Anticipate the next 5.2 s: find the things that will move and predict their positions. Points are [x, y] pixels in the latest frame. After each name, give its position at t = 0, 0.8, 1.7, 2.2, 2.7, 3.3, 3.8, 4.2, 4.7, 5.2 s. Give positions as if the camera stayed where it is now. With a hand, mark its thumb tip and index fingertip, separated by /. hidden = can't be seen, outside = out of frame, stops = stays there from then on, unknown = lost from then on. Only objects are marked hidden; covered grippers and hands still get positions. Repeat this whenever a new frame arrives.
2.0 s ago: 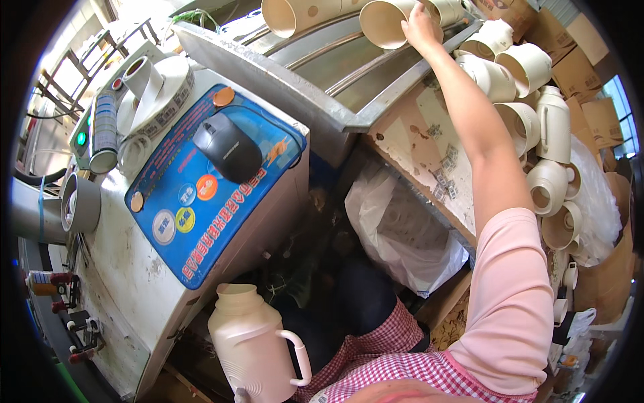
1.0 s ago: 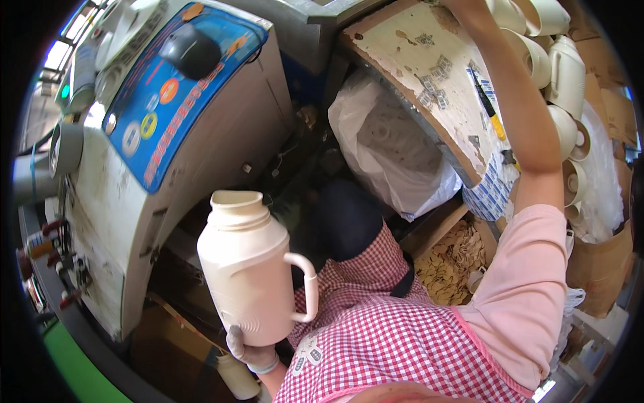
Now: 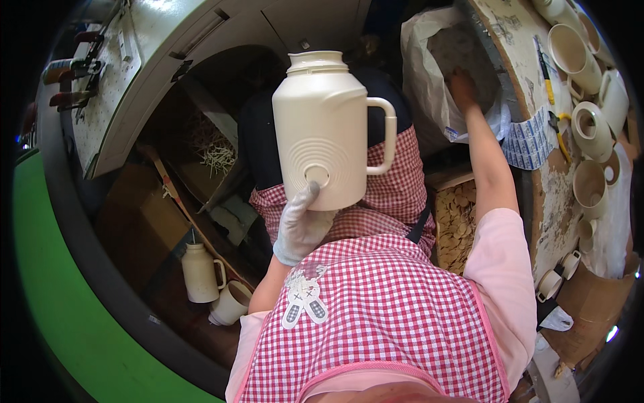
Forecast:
cream plastic jug shell: [321, 136] [318, 175] [330, 150] [334, 152] [334, 155] [323, 145] [335, 144] [324, 139] [320, 142] [319, 143]
yellow-handled knife: [546, 79] [546, 79] [546, 79] [546, 79] [546, 79] hidden hidden hidden [350, 181] [347, 186]
round tan disc: hidden hidden [352, 191] [349, 187] [344, 187] [321, 177] [323, 166] [317, 164] [313, 165] [310, 165]
left hand: [308, 186]/[319, 164] [301, 242]/[318, 206] [315, 188]/[331, 166] [330, 192]/[339, 172] [332, 191]/[328, 169] [310, 199]/[316, 176] [321, 182]/[323, 154] [312, 179]/[312, 155] [302, 179]/[306, 156] [308, 175]/[305, 153]
right hand: [452, 79]/[450, 77] [449, 201]/[456, 195] [366, 195]/[356, 183] [358, 189]/[362, 189] [348, 188]/[367, 185] [321, 178]/[358, 151] [523, 46]/[529, 43] [535, 58]/[538, 43] [356, 192]/[342, 161] [350, 191]/[335, 160]

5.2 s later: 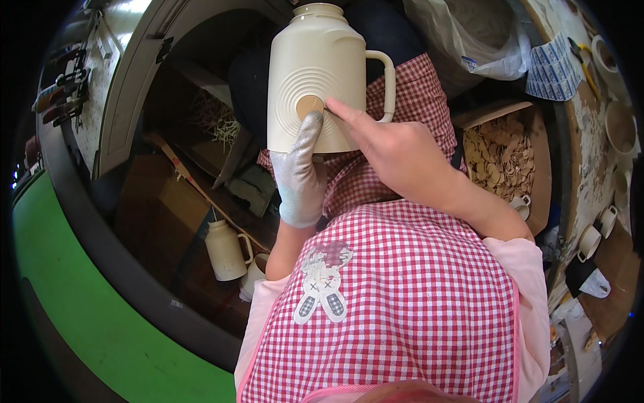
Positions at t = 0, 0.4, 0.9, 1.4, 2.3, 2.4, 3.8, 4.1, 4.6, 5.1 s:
cream plastic jug shell: [316, 83] [305, 90] [307, 100] [314, 85] [320, 99] [320, 100] hidden [44, 110] [42, 111] hidden
yellow-handled knife: [344, 112] [336, 116] hidden hidden hidden hidden [560, 21] stops
round tan disc: [310, 108] [304, 100] [319, 96] [355, 75] [305, 113] [303, 114] hidden hidden hidden hidden
left hand: [307, 118]/[304, 97] [303, 110]/[304, 86] [312, 125]/[316, 103] [356, 97]/[365, 103] [292, 121]/[285, 100] [291, 122]/[284, 100] unknown
right hand: [359, 130]/[335, 96] [369, 114]/[342, 86] [361, 123]/[321, 99] [398, 102]/[355, 74] outside outside [339, 10]/[333, 9] [351, 12]/[347, 11] [375, 5]/[367, 3] [433, 21]/[416, 20]

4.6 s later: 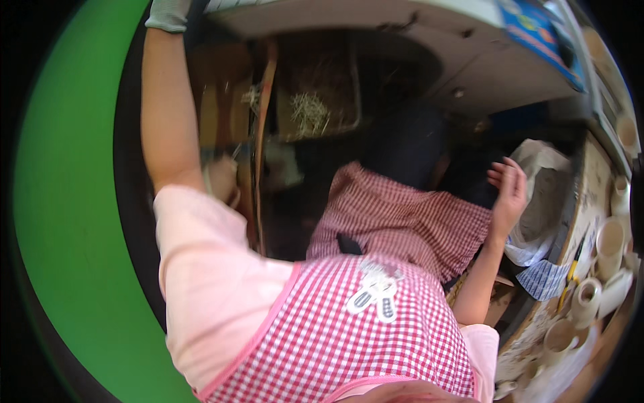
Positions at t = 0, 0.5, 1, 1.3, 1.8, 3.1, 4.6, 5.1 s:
cream plastic jug shell: [221, 179] [206, 192] [300, 184] [453, 259] [447, 255] [398, 147] [384, 237] [365, 142]
yellow-handled knife: [576, 260] [576, 260] [576, 260] [576, 260] [576, 260] [454, 216] [435, 222] [516, 232]
cream plastic sprue: hidden [241, 145] [200, 184] [287, 183] [426, 187] [348, 217] [411, 172] [275, 93]
left hand: outside [239, 162]/[227, 142] [240, 219]/[223, 184] [437, 234]/[459, 230] [458, 221]/[454, 218] [406, 210]/[403, 199] [402, 248]/[419, 217] [337, 120]/[327, 95]
right hand: [510, 172]/[506, 162] [524, 213]/[516, 200] [434, 189]/[443, 143] [483, 231]/[457, 180] [474, 220]/[454, 193] [457, 229]/[459, 232] [444, 238]/[450, 230] [529, 219]/[519, 220]

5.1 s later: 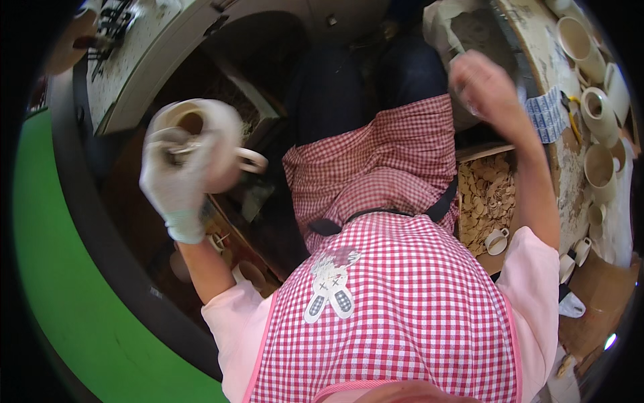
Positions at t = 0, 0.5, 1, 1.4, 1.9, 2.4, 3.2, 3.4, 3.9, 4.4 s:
cream plastic jug shell: [201, 143] [148, 137] [251, 87] [269, 92] [299, 102] [311, 102] [435, 92] [393, 91] [353, 92] [355, 83]
yellow-handled knife: [466, 91] [526, 65] [558, 54] stops
left hand: [210, 136]/[189, 126] [118, 156]/[84, 173] [240, 97]/[163, 81] [305, 119]/[218, 52] [352, 142]/[301, 66] [360, 150]/[325, 71] [365, 140]/[386, 127] [327, 132]/[351, 107] [322, 136]/[332, 115] [322, 124]/[332, 106]
right hand: [466, 69]/[459, 79] [523, 35]/[526, 32] [471, 55]/[474, 53] [477, 62]/[484, 61] [354, 136]/[323, 123] [357, 154]/[353, 145] [492, 38]/[477, 40] [446, 11]/[431, 20] [488, 173]/[490, 176] [486, 171]/[487, 169]

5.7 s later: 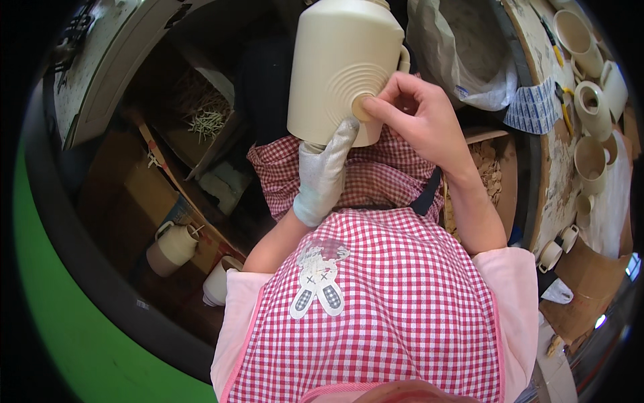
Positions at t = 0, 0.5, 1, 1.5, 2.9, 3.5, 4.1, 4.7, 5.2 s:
cream plastic jug shell: [344, 73] [337, 77] [335, 57] [332, 62] [319, 68] [318, 75] [346, 41] [340, 26] [361, 47]
round tan disc: [363, 107] [353, 112] [332, 80] [309, 90] [327, 80] [334, 71] [351, 51] [336, 36] [337, 62]
left hand: [346, 124]/[349, 105] [342, 118]/[332, 96] [321, 119]/[322, 81] [304, 102]/[304, 84] [339, 126]/[334, 81] [327, 98]/[326, 76] [343, 63]/[343, 57] [331, 46]/[325, 31] [326, 99]/[331, 65]
right hand: [365, 104]/[377, 110] [354, 95]/[382, 88] [335, 77]/[372, 63] [540, 25]/[540, 20] [384, 104]/[359, 72] [383, 109]/[347, 76] [461, 57]/[453, 27] [501, 0]/outside [519, 29]/[517, 18]

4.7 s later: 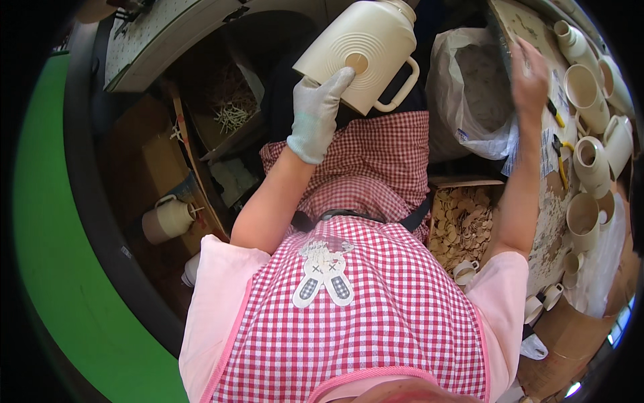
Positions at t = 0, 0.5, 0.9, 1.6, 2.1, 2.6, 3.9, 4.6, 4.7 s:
cream plastic jug shell: [360, 55] [373, 76] [345, 85] [341, 84] [343, 84] [367, 97] hidden hidden hidden
yellow-handled knife: [553, 111] hidden hidden hidden hidden [466, 118] hidden outside [432, 1]
round tan disc: [355, 63] [351, 84] [334, 86] [355, 85] [360, 86] [355, 109] hidden hidden hidden
left hand: [349, 70]/[348, 57] [335, 112]/[346, 86] [330, 115]/[333, 90] [345, 103]/[344, 93] [353, 103]/[354, 98] [335, 123]/[348, 117] unknown
right hand: [512, 51]/[521, 40] [525, 80]/[526, 69] [549, 97]/[550, 85] [388, 121]/[369, 90] [399, 129]/[368, 88] [463, 57]/[453, 44] unknown

